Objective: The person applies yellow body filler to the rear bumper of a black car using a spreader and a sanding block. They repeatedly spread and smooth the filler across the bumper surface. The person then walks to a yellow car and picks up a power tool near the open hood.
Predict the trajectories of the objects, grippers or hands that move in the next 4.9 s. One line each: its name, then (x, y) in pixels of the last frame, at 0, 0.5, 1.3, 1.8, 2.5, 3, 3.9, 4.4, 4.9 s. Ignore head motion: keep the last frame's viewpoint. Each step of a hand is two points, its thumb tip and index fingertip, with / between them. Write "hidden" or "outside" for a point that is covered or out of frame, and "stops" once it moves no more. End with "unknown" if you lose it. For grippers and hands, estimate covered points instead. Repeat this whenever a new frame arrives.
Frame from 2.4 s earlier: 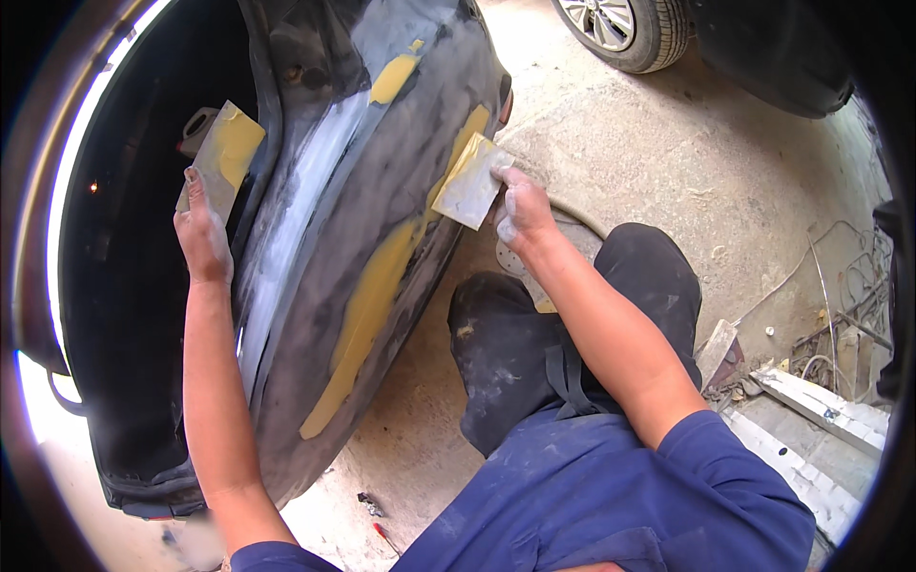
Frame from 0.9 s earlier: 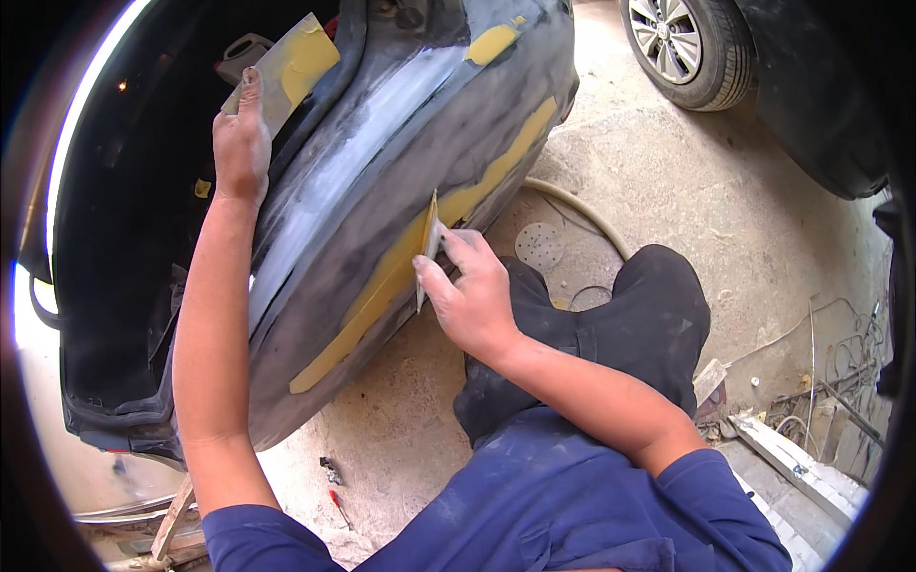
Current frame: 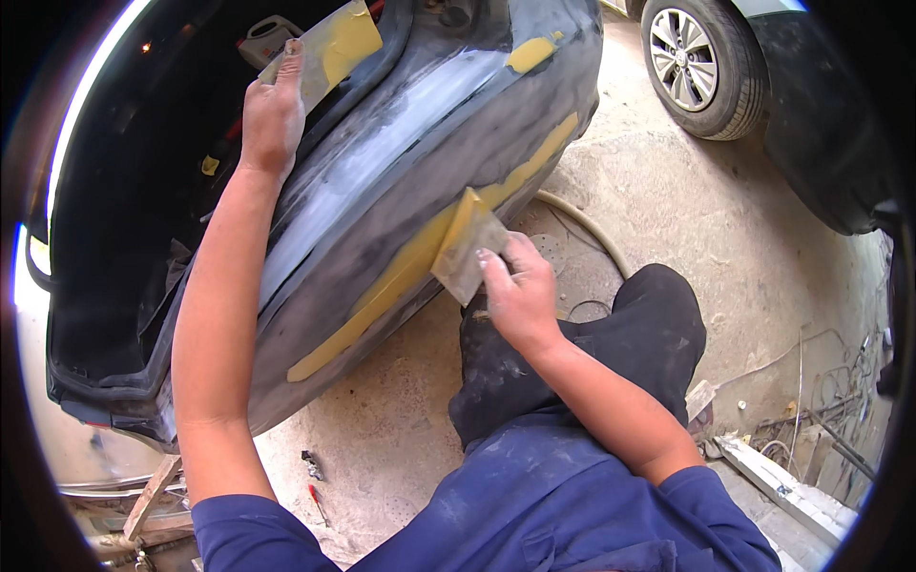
metal filler spreader: (326, 54) (327, 53) (330, 54) (334, 58) (333, 64) (332, 69) (308, 65) (293, 66) (315, 106)
metal filler spreader: (469, 246) (473, 224) (485, 225) (472, 253) (474, 261) (475, 259) (519, 260) (558, 280) (456, 317)
left hand: (296, 44)/(321, 65) (297, 47)/(320, 75) (300, 43)/(326, 53) (297, 39)/(331, 38) (298, 37)/(333, 36) (299, 37)/(337, 38) (272, 46)/(298, 47) (254, 69)/(274, 63) (273, 111)/(296, 122)
right hand: (488, 254)/(484, 243) (473, 236)/(478, 203) (513, 222)/(495, 212) (484, 244)/(470, 237) (492, 256)/(477, 248) (490, 256)/(476, 245) (546, 253)/(529, 242) (581, 280)/(569, 266) (467, 311)/(460, 302)

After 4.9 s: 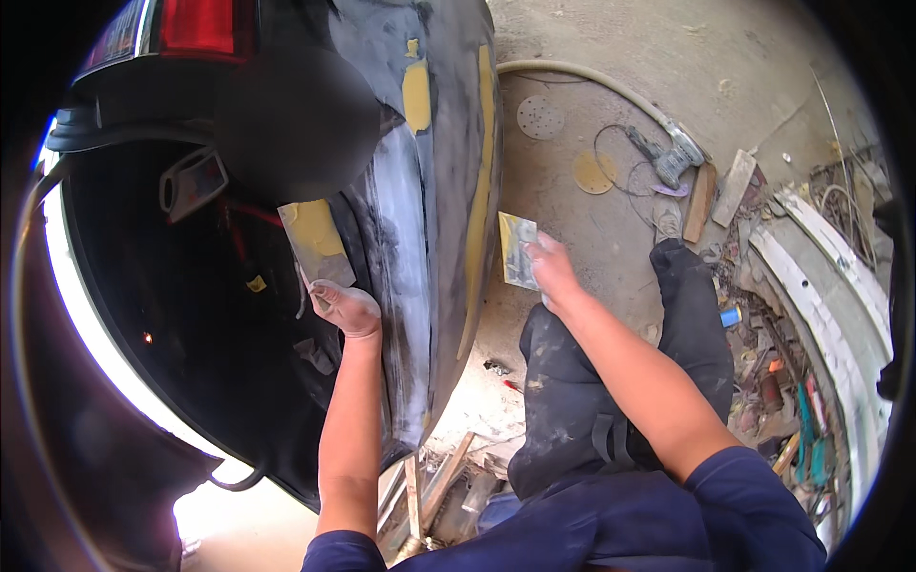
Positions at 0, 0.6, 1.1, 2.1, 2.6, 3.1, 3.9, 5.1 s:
metal filler spreader: (316, 245) (327, 236) (323, 233) (325, 234) (328, 233) (327, 233) (328, 236) (326, 224)
metal filler spreader: (520, 250) (486, 240) (494, 268) (503, 264) (484, 263) (490, 298) (465, 302) (462, 323)
left hand: (311, 288)/(316, 259) (309, 278)/(337, 257) (308, 280)/(327, 241) (310, 279)/(326, 238) (311, 276)/(324, 232) (311, 278)/(326, 235) (312, 276)/(327, 234) (311, 268)/(302, 224)
right hand: (524, 244)/(514, 235) (483, 248)/(490, 226) (497, 280)/(496, 260) (505, 275)/(506, 260) (482, 271)/(485, 256) (490, 310)/(490, 299) (462, 317)/(470, 295) (460, 342)/(465, 321)

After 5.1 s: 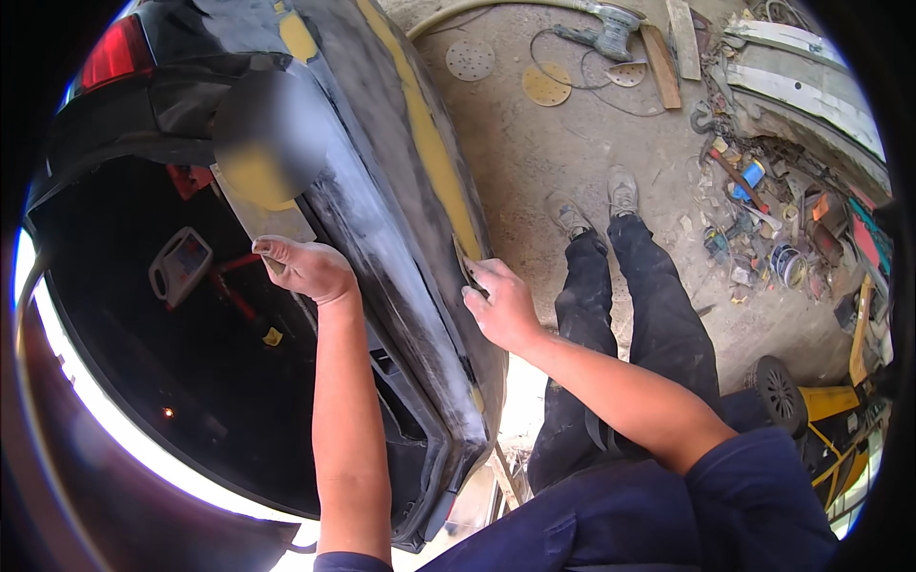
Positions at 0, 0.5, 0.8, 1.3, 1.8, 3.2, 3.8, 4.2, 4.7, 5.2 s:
metal filler spreader: (266, 200) (262, 199) (262, 199) (264, 199) (264, 197) (539, 467) (383, 387) (350, 290) stops
metal filler spreader: (467, 266) (494, 261) (482, 269) (503, 288) (478, 282) (628, 483) (588, 344) (498, 258) (479, 270) (474, 241)
left hand: (259, 244)/(250, 216) (254, 245)/(253, 215) (255, 243)/(257, 213) (255, 245)/(257, 210) (257, 236)/(264, 207) (517, 496)/(533, 457) (377, 423)/(381, 377) (344, 334)/(339, 296) stops
right hand: (473, 289)/(469, 263) (498, 273)/(497, 264) (484, 286)/(487, 267) (509, 303)/(509, 297) (478, 292)/(478, 277) (654, 484)/(646, 491) (599, 348)/(588, 333) (507, 267)/(498, 252) (489, 287)/(477, 267) (492, 258)/(479, 241)

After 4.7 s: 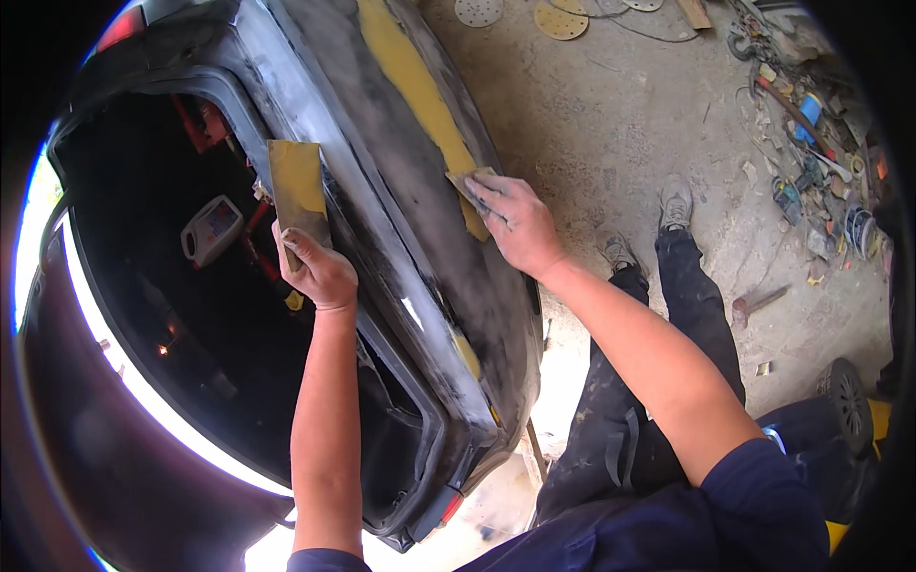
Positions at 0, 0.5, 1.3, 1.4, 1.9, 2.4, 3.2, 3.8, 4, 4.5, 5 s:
metal filler spreader: (299, 193) (296, 195) (295, 194) (297, 192) (294, 194) (538, 465) outside outside outside outside outside
metal filler spreader: (475, 189) (459, 145) (469, 141) (474, 164) (591, 265) (615, 513) outside outside hidden hidden hidden
left hand: (285, 233)/(299, 207) (283, 235)/(295, 207) (283, 235)/(298, 206) (284, 234)/(300, 205) (275, 222)/(304, 199) (487, 482)/(523, 442) outside outside outside outside outside
right hand: (491, 212)/(471, 184) (485, 168)/(463, 143) (490, 157)/(472, 135) (493, 183)/(476, 158) (602, 275)/(593, 253) (623, 529)/(610, 504) outside outside unknown

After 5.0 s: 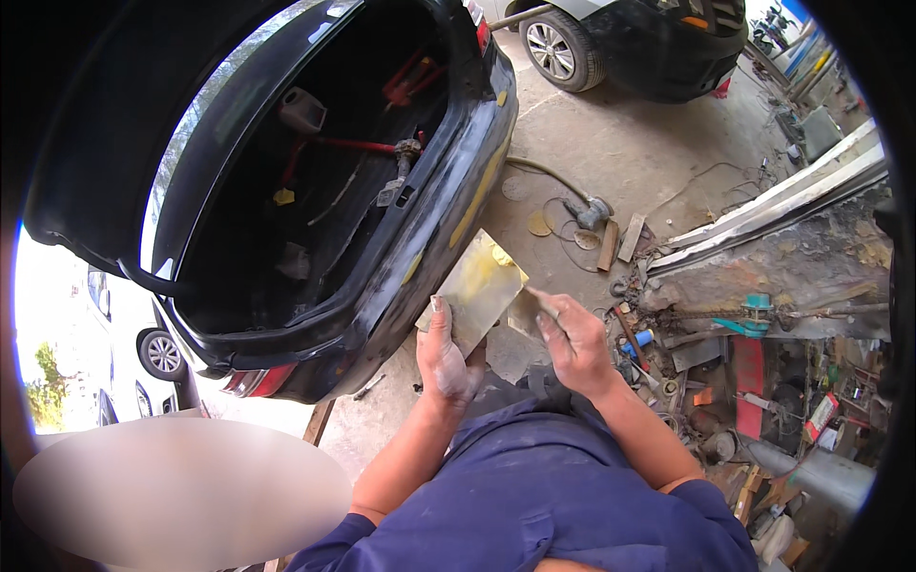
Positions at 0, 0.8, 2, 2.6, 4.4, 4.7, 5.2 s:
metal filler spreader: (475, 292) (536, 340) (534, 324) (496, 290) (491, 302) (504, 328) (468, 292)
metal filler spreader: (528, 312) (603, 274) (588, 284) (567, 286) (569, 255) (531, 255) (554, 260)
left hand: (438, 301)/(459, 283) (499, 325)/(523, 322) (498, 308)/(522, 309) (469, 321)/(484, 301) (450, 303)/(485, 294) (476, 320)/(504, 329) (437, 302)/(467, 295)
right hand: (549, 310)/(542, 285) (619, 247)/(587, 246) (601, 248)/(562, 273) (579, 262)/(577, 250) (592, 222)/(571, 223) (547, 224)/(527, 223) (579, 233)/(566, 216)

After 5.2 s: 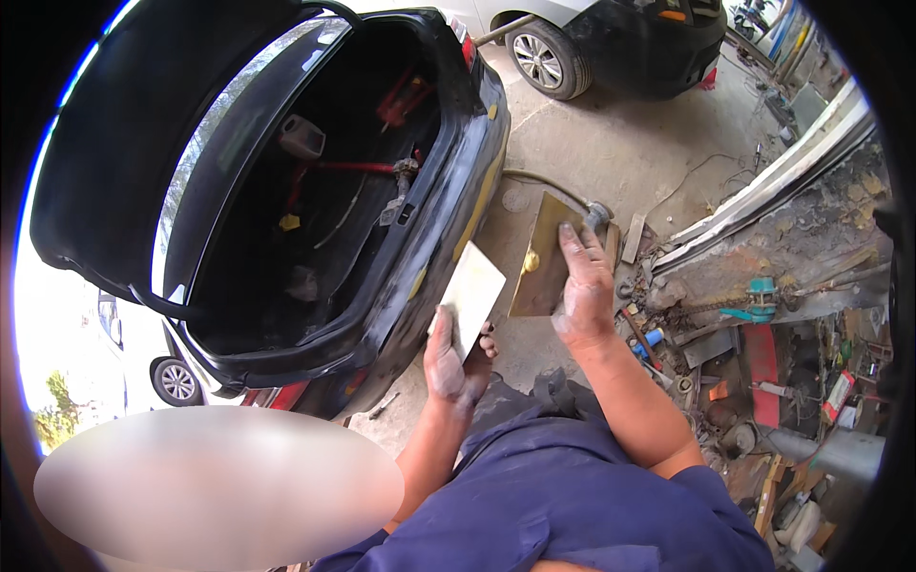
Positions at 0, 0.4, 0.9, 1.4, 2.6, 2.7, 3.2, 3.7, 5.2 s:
metal filler spreader: (468, 297) (487, 305) (492, 290) (497, 307) (512, 319) (514, 316) (565, 311) (622, 325) (665, 403)
metal filler spreader: (545, 257) (550, 253) (533, 301) (561, 297) (534, 282) (559, 276) (643, 297) (650, 371) (682, 448)
left hand: (438, 309)/(468, 300) (460, 314)/(486, 305) (493, 313)/(499, 308) (502, 331)/(499, 318) (495, 335)/(507, 321) (492, 333)/(506, 319) (536, 305)/(552, 301) (607, 306)/(618, 310) (659, 384)/(665, 391)
right hand: (566, 229)/(554, 215) (564, 269)/(554, 246) (549, 317)/(536, 297) (570, 304)/(567, 289) (547, 297)/(544, 274) (560, 295)/(559, 274) (645, 300)/(644, 295) (648, 378)/(653, 361) (705, 462)/(707, 445)

